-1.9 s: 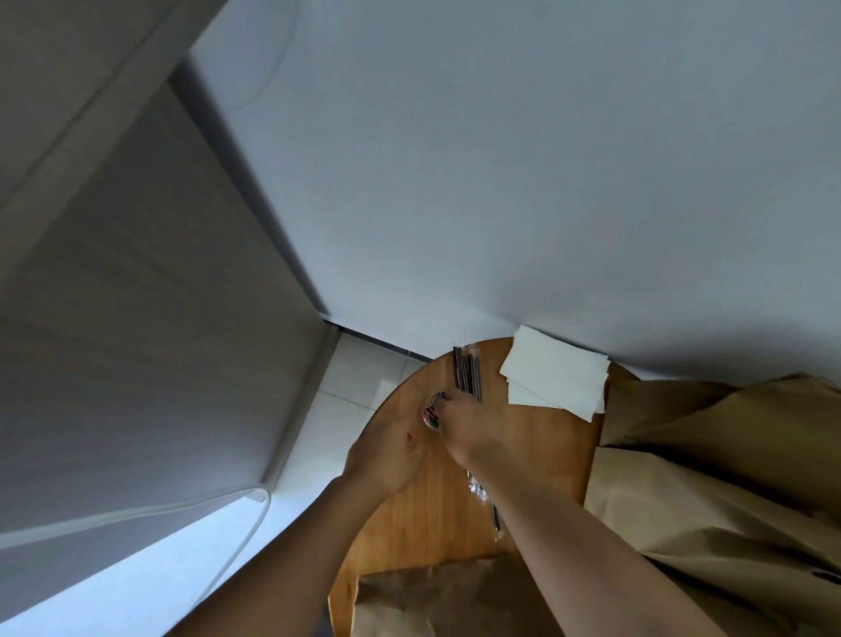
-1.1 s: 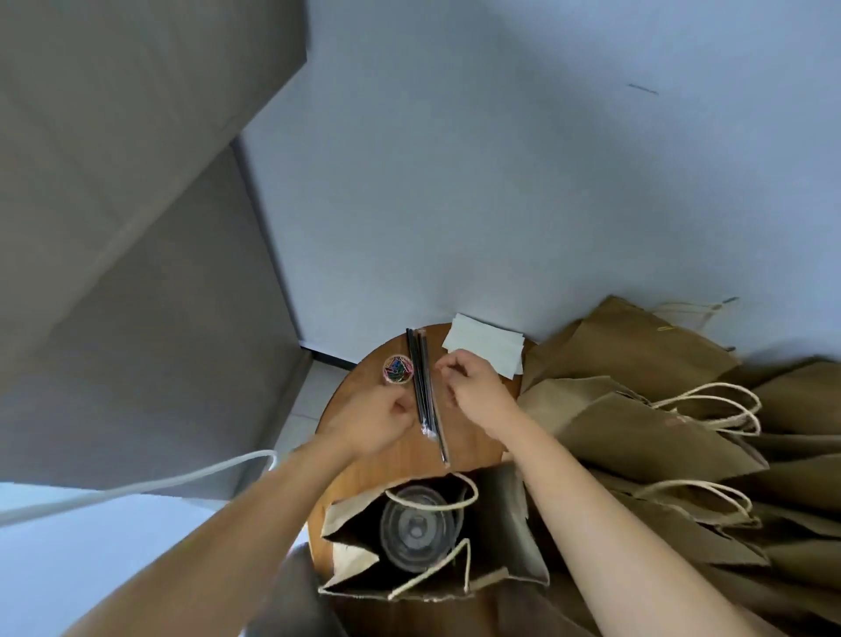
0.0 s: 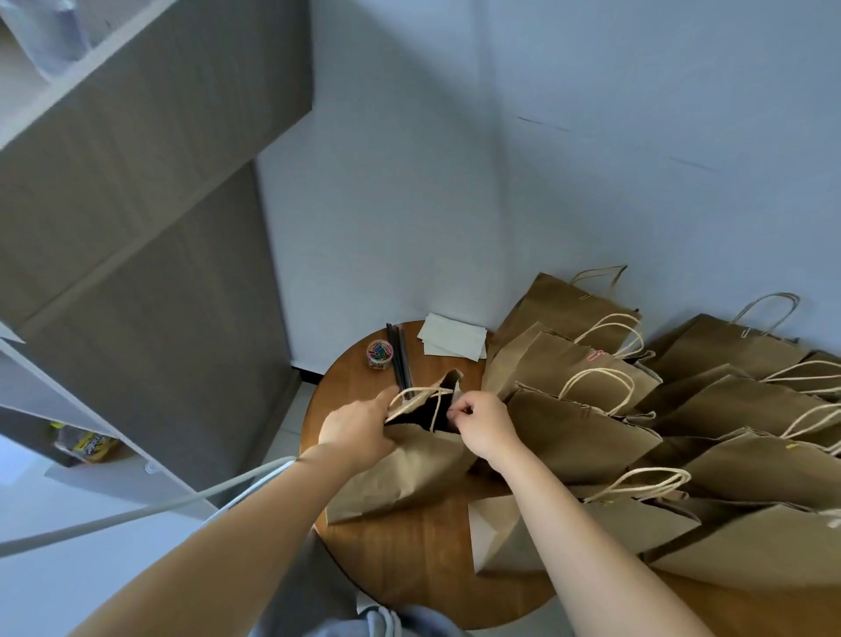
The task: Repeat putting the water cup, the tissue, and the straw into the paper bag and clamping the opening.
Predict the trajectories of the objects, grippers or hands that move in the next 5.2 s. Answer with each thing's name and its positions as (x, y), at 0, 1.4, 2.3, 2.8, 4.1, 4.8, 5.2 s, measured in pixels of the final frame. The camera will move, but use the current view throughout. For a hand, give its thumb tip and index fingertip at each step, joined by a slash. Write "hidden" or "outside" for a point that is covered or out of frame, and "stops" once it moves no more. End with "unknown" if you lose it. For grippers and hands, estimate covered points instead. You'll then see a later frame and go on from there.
brown paper bag: (405, 460) (405, 464) (399, 466) (392, 464) outside outside outside
red paper clip: hidden (418, 401) (417, 404) (412, 407) outside outside outside
left hand: (390, 433)/(395, 392) (405, 403)/(410, 408) (410, 407)/(413, 415) (407, 404)/(409, 416) outside outside outside
right hand: (454, 407)/(446, 414) (419, 392)/(411, 391) (423, 395)/(418, 387) (426, 421)/(414, 404) outside outside outside

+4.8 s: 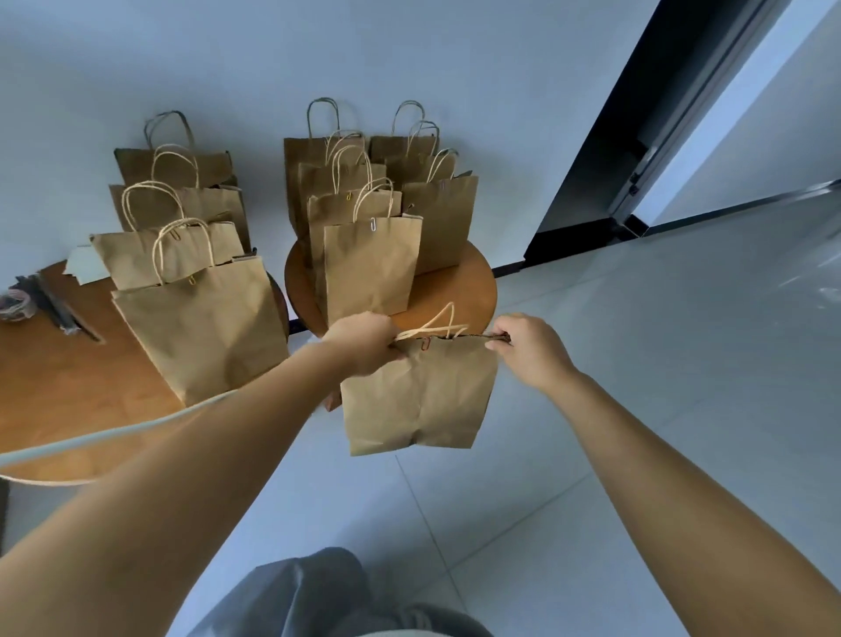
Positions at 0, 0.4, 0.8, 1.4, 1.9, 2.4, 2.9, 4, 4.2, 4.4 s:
brown paper bag: (418, 393) (465, 343) (472, 276) (453, 262) (455, 260) (467, 253) stops
red paper clip: (424, 343) (481, 290) (485, 233) (456, 220) (460, 218) (470, 212) (470, 212) hidden hidden hidden
left hand: (406, 351)/(393, 351) (466, 293)/(457, 296) (476, 233)/(470, 241) (448, 219)/(446, 227) (449, 216)/(444, 219) (448, 254)/(437, 238) (301, 311)/(284, 294) outside unknown
right hand: (491, 338)/(496, 342) (532, 284)/(536, 289) (527, 223)/(528, 227) (483, 203)/(484, 207) (488, 204)/(482, 204) (476, 235)/(468, 233) (314, 283)/(296, 280) outside unknown

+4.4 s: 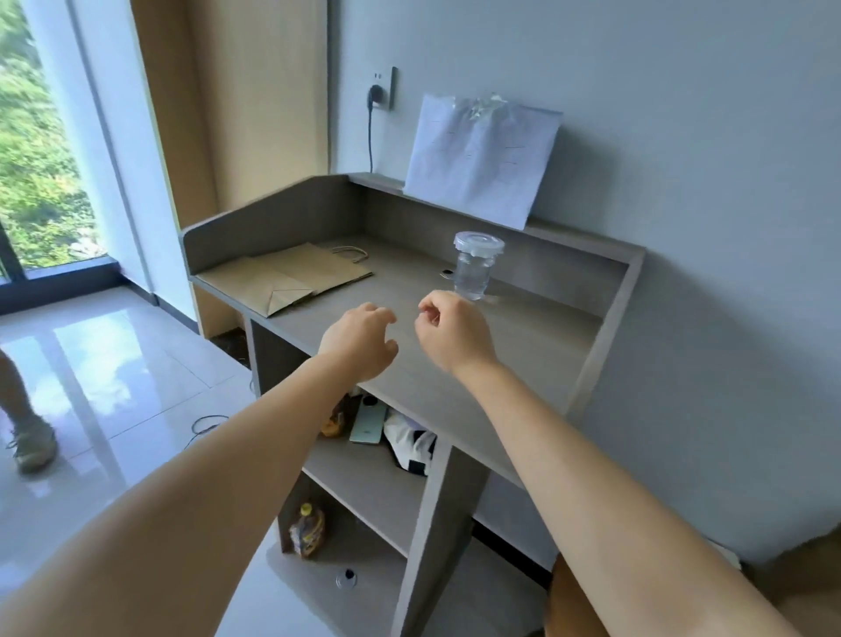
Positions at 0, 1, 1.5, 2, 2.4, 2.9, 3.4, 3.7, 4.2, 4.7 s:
brown paper bag: (282, 276) (277, 281) (351, 351) (437, 492) (528, 615) outside outside outside outside outside
left hand: (393, 334)/(393, 310) (323, 274)/(331, 276) (366, 293)/(371, 276) (415, 410)/(417, 414) (566, 594)/(577, 626) outside (623, 625)/(629, 625) (565, 568)/(575, 568) (597, 590)/(595, 603) (640, 598)/(639, 606)
right hand: (426, 313)/(422, 310) (355, 279)/(356, 289) (402, 318)/(397, 312) (508, 459)/(527, 466) (624, 529)/(656, 565) outside outside outside outside outside

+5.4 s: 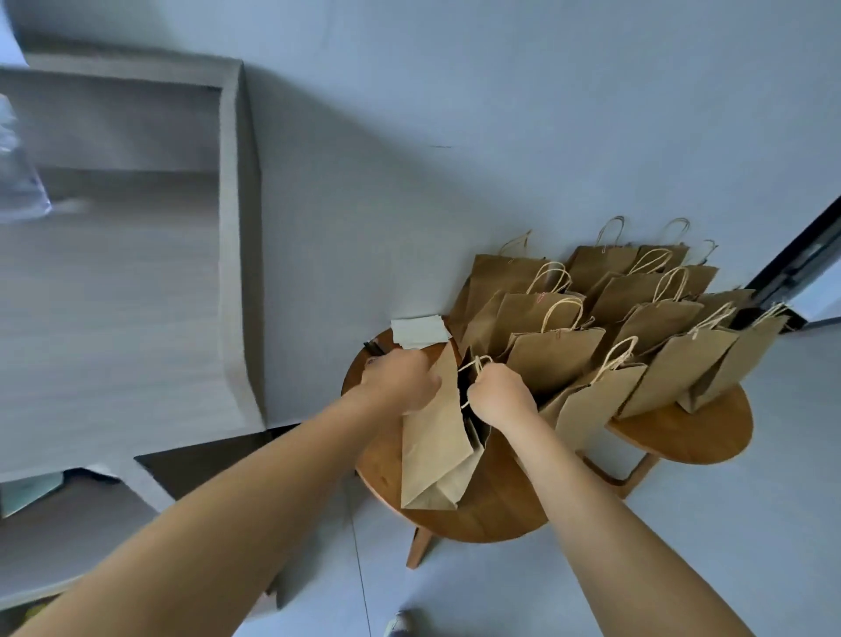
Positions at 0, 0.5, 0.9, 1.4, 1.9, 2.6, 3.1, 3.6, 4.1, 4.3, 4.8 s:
brown paper bag: (440, 433) (425, 455) (425, 455) (425, 455) (425, 455) (425, 455) (425, 455) (457, 435) (435, 413) (424, 402) (413, 408)
clear lidded water cup: (16, 164) (16, 164) (16, 164) outside (18, 182) (30, 353) (372, 399) (539, 350) (505, 320) (494, 305) (441, 378)
left hand: (435, 368)/(420, 385) (198, 275)/(225, 268) outside outside (39, 188)/outside (51, 413)/outside (420, 486)/(355, 394) (476, 426)/(496, 439) (441, 405)/(435, 396) (472, 414)/(415, 385) (464, 429)/(397, 376)
right hand: (482, 384)/(475, 391) (285, 267)/(276, 277) outside outside outside outside (343, 451)/(340, 322) (546, 365)/(545, 296) (505, 327)/(507, 271) (493, 312)/(496, 258) (446, 391)/(429, 342)

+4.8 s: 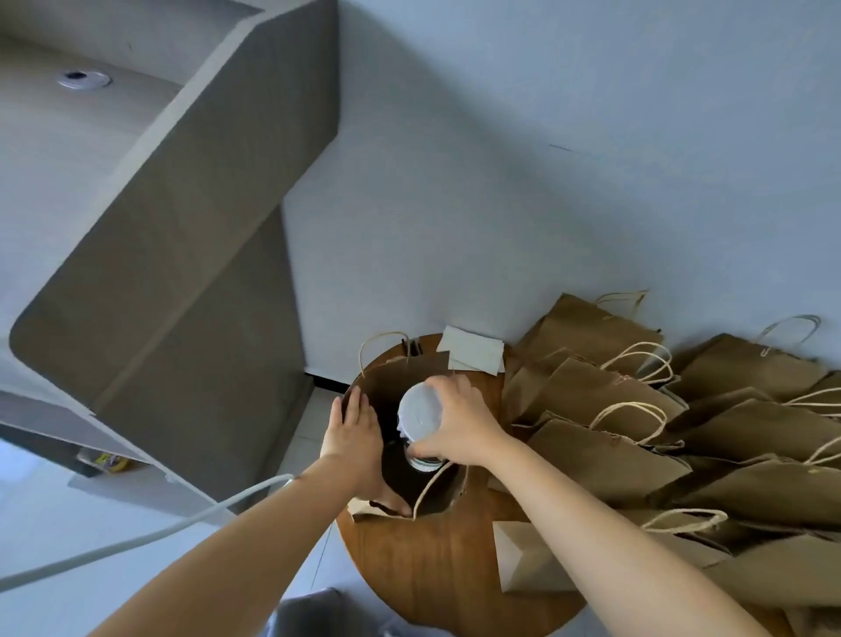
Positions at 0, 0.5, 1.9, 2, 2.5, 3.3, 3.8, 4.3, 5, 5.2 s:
brown paper bag: (405, 433) (420, 448) (421, 434) (422, 445) (406, 443) (404, 464) stops
clear lidded water cup: (423, 424) (407, 440) (411, 432) (411, 441) (412, 439) stops
white tissue: (472, 349) (472, 349) (472, 349) (472, 349) (472, 349) (472, 349) (472, 349) (470, 350) (410, 345) (401, 348)
left hand: (411, 499)/(377, 398) (388, 504)/(389, 399) (404, 472)/(388, 480) (402, 484)/(383, 492) (412, 469)/(392, 471) (397, 306)/(399, 313) (418, 348)/(415, 355) (419, 347)/(422, 356) (413, 338)/(411, 337) (403, 340)/(400, 341)
right hand: (405, 447)/(422, 379) (412, 470)/(399, 403) (421, 444)/(401, 398) (421, 453)/(402, 408) (392, 454)/(381, 407) (466, 344)/(466, 351) (465, 358)/(459, 359) (469, 359)/(462, 360) (441, 350)/(438, 356) (434, 377)/(433, 382)

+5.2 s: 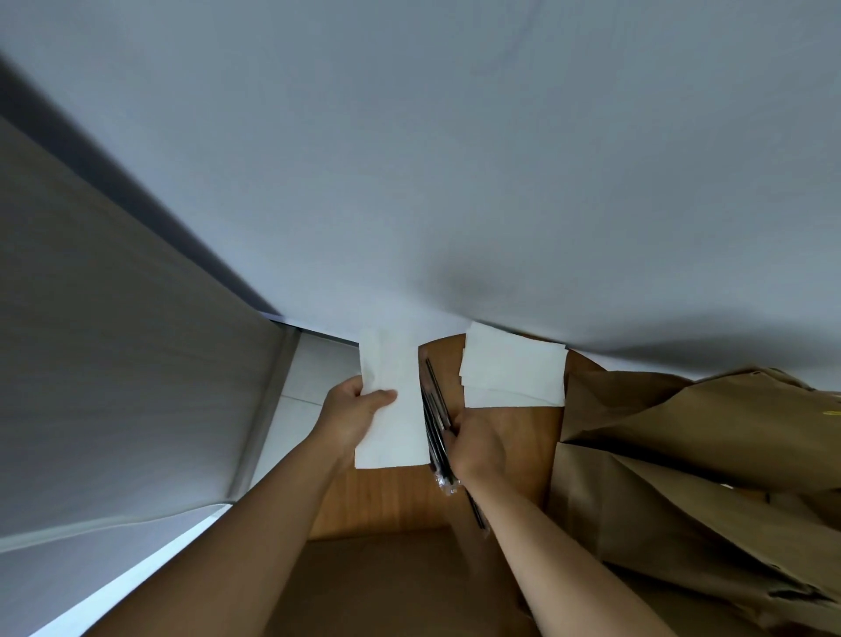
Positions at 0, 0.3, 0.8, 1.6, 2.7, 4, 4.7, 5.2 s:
brown paper bag: (394, 587) (394, 587) (394, 587) (394, 587) outside outside outside outside
white tissue: (392, 399) (387, 405) (424, 432) (558, 622) hidden hidden hidden hidden
black wrapped straw: (448, 431) (452, 449) (488, 506) outside hidden hidden hidden hidden
left hand: (394, 390)/(391, 382) (390, 394)/(385, 387) (426, 435)/(425, 425) outside outside outside outside (318, 522)/(312, 554)
right hand: (450, 426)/(448, 437) (445, 437)/(442, 450) (484, 472)/(486, 481) outside unknown

